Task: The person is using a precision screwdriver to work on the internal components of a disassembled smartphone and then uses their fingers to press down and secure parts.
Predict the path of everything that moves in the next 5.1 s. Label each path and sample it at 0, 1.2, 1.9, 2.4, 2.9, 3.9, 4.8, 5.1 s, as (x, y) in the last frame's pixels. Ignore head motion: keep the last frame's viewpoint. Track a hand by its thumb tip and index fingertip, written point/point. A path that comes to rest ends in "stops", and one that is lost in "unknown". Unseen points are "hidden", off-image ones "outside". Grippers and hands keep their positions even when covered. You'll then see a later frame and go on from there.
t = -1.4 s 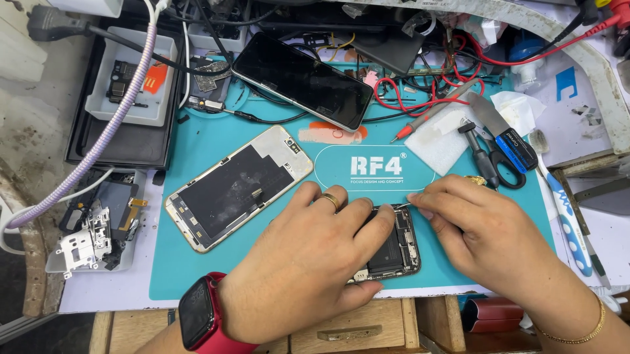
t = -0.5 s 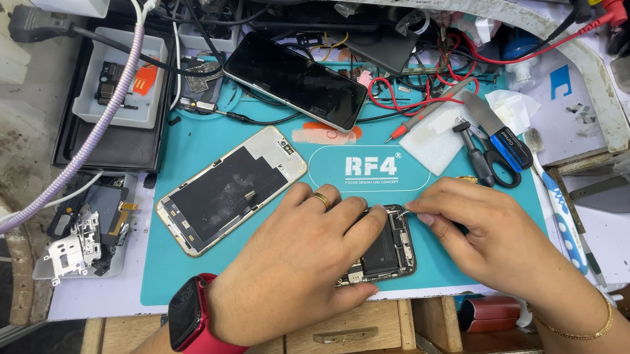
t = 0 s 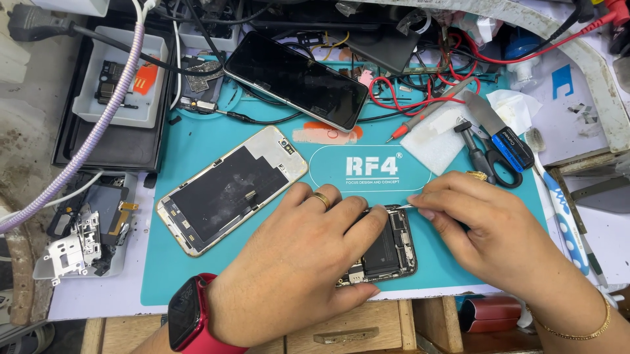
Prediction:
left hand: (376, 290)/(378, 216) (376, 293)/(378, 216) (375, 292)/(378, 214) (378, 292)/(381, 213) (377, 290)/(378, 213) (377, 293)/(378, 216) (383, 282)/(376, 212) (374, 237)/(364, 206)

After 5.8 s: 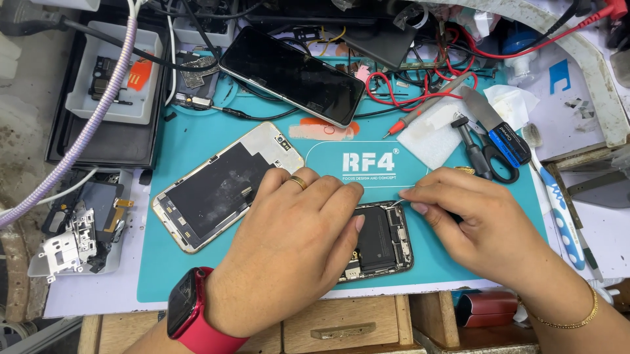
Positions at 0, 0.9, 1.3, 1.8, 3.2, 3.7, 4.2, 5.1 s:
metal tweezers: (400, 202) (401, 243) (418, 184) (407, 196) (399, 210) (401, 210) (400, 209) (409, 201)
left hand: (359, 219)/(348, 213) (379, 238)/(370, 250) (390, 292)/(346, 306) (347, 212)/(354, 191) (361, 297)/(374, 206) (362, 297)/(371, 209) (365, 294)/(373, 207) (370, 291)/(369, 204)
right hand: (418, 205)/(400, 198) (423, 243)/(410, 226) (433, 195)/(424, 175) (427, 208)/(420, 201) (422, 218)/(406, 217) (425, 217)/(411, 217) (425, 215)/(409, 217) (432, 207)/(420, 205)

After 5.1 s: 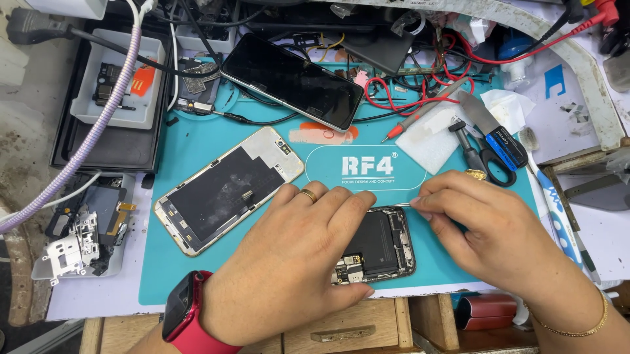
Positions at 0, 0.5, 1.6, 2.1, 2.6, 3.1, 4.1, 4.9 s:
opened smartphone body with exposed battery: (366, 245) (366, 244) (367, 244) (368, 259) stops
left hand: (369, 294)/(368, 208) (368, 292)/(368, 208) (369, 293)/(368, 209) (356, 214)/(334, 150) unknown

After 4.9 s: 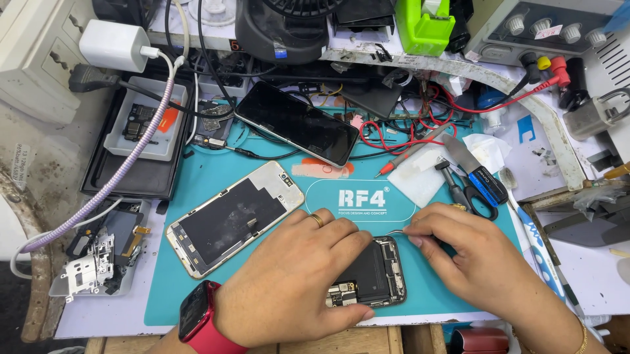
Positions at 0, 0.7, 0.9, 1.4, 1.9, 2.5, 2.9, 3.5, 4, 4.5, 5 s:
left hand: (372, 317)/(365, 247) (337, 229)/(342, 222) (350, 248)/(356, 237) (350, 252)/(359, 244) (350, 252)/(356, 246) (351, 252)/(357, 245) (333, 240)/(348, 226) (344, 249)/(353, 243) (347, 249)/(349, 247) (348, 248)/(348, 248) (343, 252)/(350, 246)

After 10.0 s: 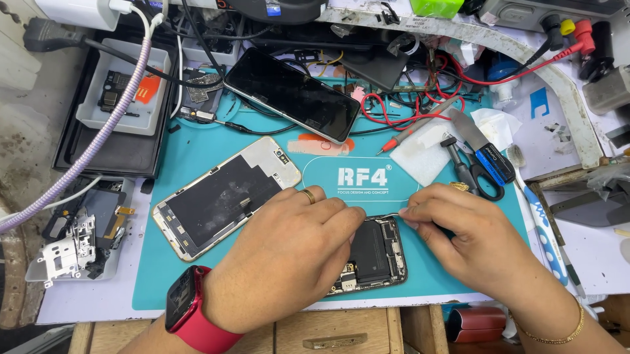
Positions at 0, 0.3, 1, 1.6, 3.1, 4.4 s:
metal tweezers: (397, 214) (397, 214) (393, 213) (397, 214) (395, 236) (391, 250)
left hand: (350, 231)/(348, 232) (349, 231)/(346, 234) (349, 231)/(348, 232) (349, 231)/(347, 233) (374, 246)/(382, 224) (368, 243)/(393, 229)
right hand: (414, 223)/(404, 220) (414, 220)/(405, 218) (412, 220)/(400, 216) (413, 223)/(404, 219) (414, 240)/(408, 232) (417, 248)/(405, 242)

